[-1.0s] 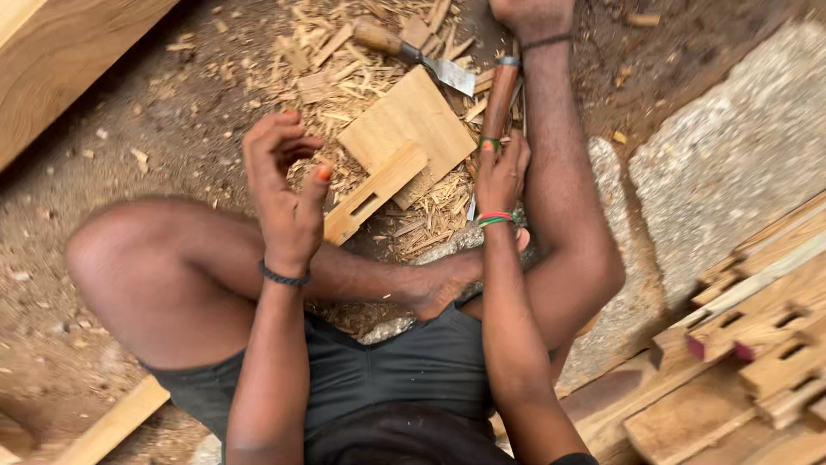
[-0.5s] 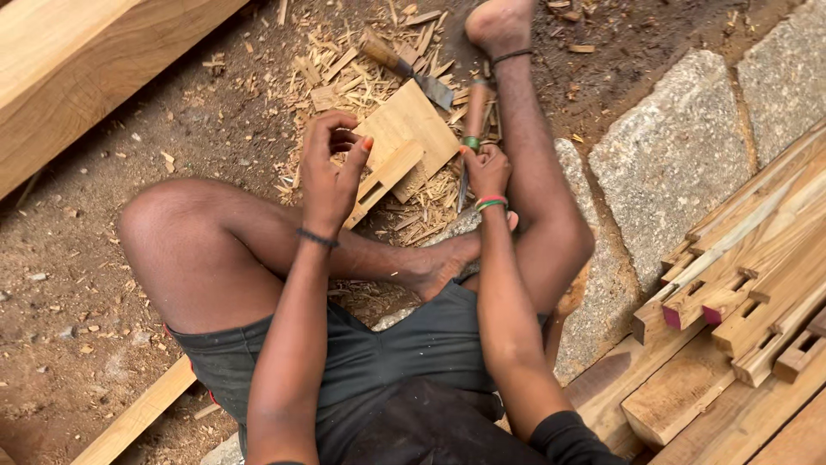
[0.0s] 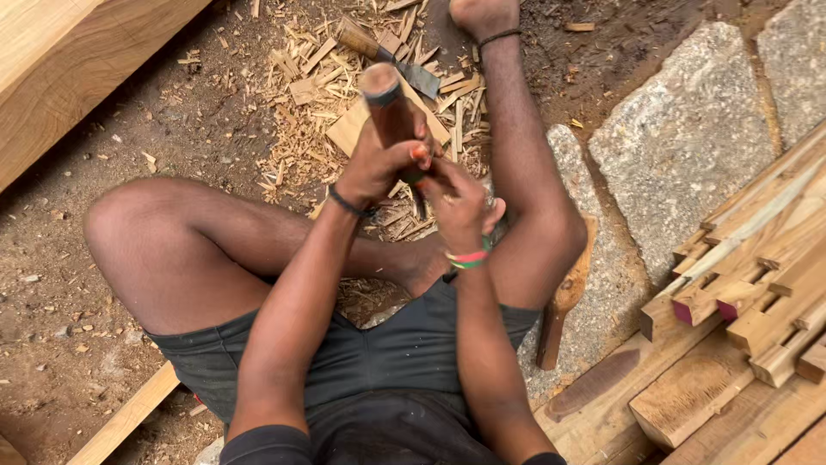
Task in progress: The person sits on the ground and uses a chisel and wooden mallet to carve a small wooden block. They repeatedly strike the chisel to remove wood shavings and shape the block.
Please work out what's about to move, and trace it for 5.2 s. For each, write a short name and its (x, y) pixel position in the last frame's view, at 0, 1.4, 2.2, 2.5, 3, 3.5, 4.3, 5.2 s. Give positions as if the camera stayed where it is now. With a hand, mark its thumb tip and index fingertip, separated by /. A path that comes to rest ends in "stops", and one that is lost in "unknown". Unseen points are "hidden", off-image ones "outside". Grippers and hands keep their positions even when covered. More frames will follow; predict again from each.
long chisel with brown wooden handle: (396, 132) (410, 190) (432, 188) (429, 177) (423, 181) (407, 187) hidden (315, 155)
large wooden mallet: (569, 282) (647, 283) (597, 221) outside (586, 247) (675, 313) (513, 350) (602, 152)
left hand: (418, 146)/(422, 127) (426, 211)/(420, 182) (445, 205)/(441, 182) (441, 203)/(438, 179) (437, 210)/(440, 182) (431, 214)/(424, 195) (406, 199)/(397, 184) (363, 177)/(347, 156)
right hand: (423, 180)/(431, 158) (587, 300)/(613, 301) (558, 263)/(604, 235) (766, 291)/(778, 293) (543, 256)/(616, 230) (561, 266)/(636, 240) (540, 263)/(557, 225) (519, 237)/(582, 215)

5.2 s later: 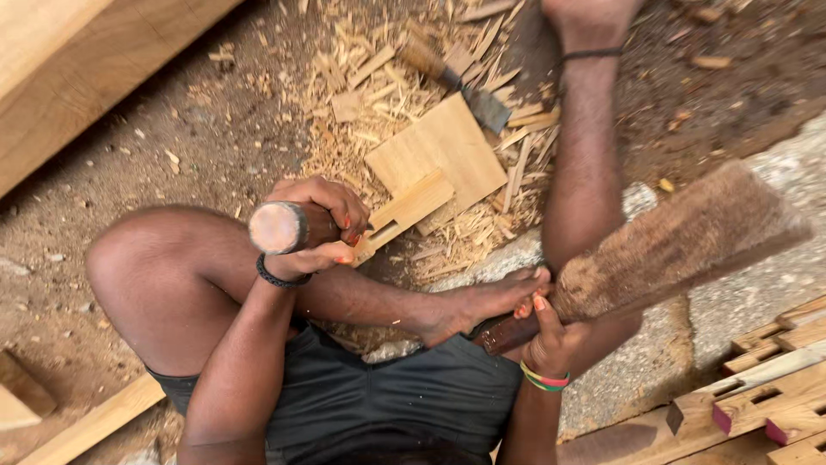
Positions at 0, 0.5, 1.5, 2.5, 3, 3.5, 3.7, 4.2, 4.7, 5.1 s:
long chisel with brown wooden handle: (299, 226) (313, 224) (429, 266) (353, 262) (352, 245) (408, 264) (427, 271) (433, 285) (370, 292) (304, 299)
large wooden mallet: (658, 256) (653, 242) outside (661, 234) (680, 207) (489, 264) (621, 287) (555, 342) (523, 329) (744, 406)
left hand: (352, 256)/(340, 222) (378, 237)/(360, 214) (440, 299)/(439, 273) (408, 283)/(389, 261) (410, 262)/(394, 247) (430, 306)/(439, 261) (441, 303)/(445, 275) (460, 312)/(463, 279) (453, 261)/(442, 245) (381, 280)/(352, 266)
right hand: (543, 300)/(622, 283) (528, 291)/(551, 278) (638, 393)/(688, 385) (558, 293)/(638, 273) (552, 270)/(641, 252) (528, 318)/(598, 296) (594, 363)/(717, 373) (589, 442)/(702, 455) (604, 413)/(675, 429) (661, 437)/(789, 462)

